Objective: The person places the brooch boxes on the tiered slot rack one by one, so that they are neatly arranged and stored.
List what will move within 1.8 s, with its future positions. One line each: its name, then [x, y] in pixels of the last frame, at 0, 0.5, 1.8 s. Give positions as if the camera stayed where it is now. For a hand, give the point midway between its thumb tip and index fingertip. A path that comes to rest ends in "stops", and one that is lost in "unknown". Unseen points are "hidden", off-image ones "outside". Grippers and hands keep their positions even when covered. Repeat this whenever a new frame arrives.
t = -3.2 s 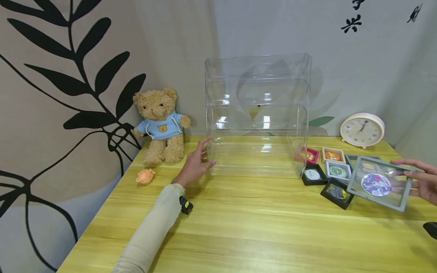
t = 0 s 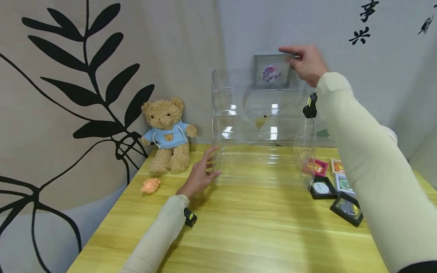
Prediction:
gray frame box with purple-white brooch: [272, 72] [270, 72] [243, 71]
right hand: [281, 54] [283, 55] [278, 95]

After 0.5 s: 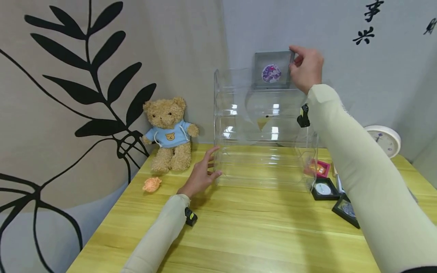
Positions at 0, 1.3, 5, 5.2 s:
gray frame box with purple-white brooch: [272, 71] [245, 71] stops
gray frame box with yellow-purple brooch: hidden hidden [399, 164] [401, 151]
right hand: [286, 55] [280, 95] [410, 152] [409, 146]

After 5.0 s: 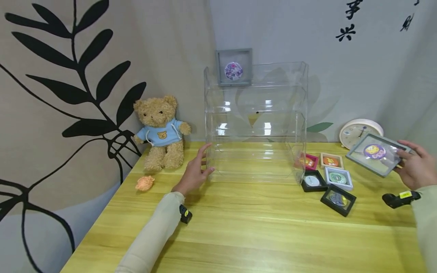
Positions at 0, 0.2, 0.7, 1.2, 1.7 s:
gray frame box with yellow-purple brooch: [376, 154] [377, 142] [351, 122] [319, 88] [292, 60]
right hand: [389, 144] [388, 138] [364, 113] [329, 77] [302, 49]

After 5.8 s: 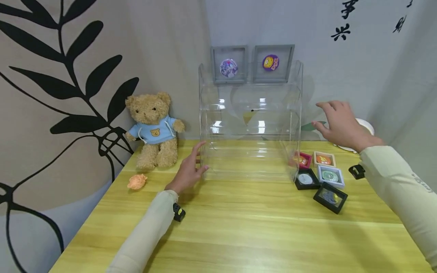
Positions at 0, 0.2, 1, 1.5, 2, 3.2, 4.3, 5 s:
black box with gray-yellow brooch: [330, 197] [330, 197] [330, 196] [331, 192] [325, 190] [295, 140] [254, 87] [244, 94]
right hand: [310, 114] [313, 140] [327, 195] [328, 193] [321, 183] [296, 133] [252, 82] [241, 87]

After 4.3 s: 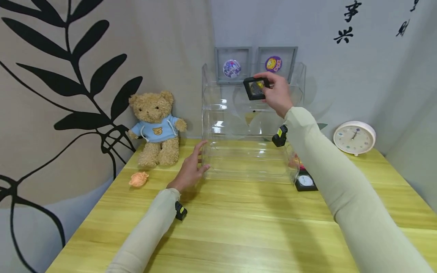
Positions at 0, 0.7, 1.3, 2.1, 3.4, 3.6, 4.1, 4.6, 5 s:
black box with gray-yellow brooch: [257, 88] [246, 94] [235, 97] stops
right hand: [255, 83] [243, 88] [236, 90] [259, 98] [327, 168] [328, 175] [330, 177] [328, 176] [331, 165]

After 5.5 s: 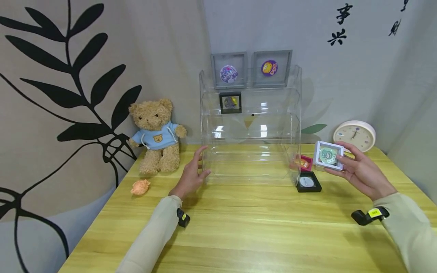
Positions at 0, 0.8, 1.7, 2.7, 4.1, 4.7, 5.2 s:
white box with green brooch: [329, 155] [306, 135] [272, 92] [258, 98] stops
right hand: [331, 149] [309, 124] [272, 85] [256, 91] [298, 115] [316, 157] [325, 161]

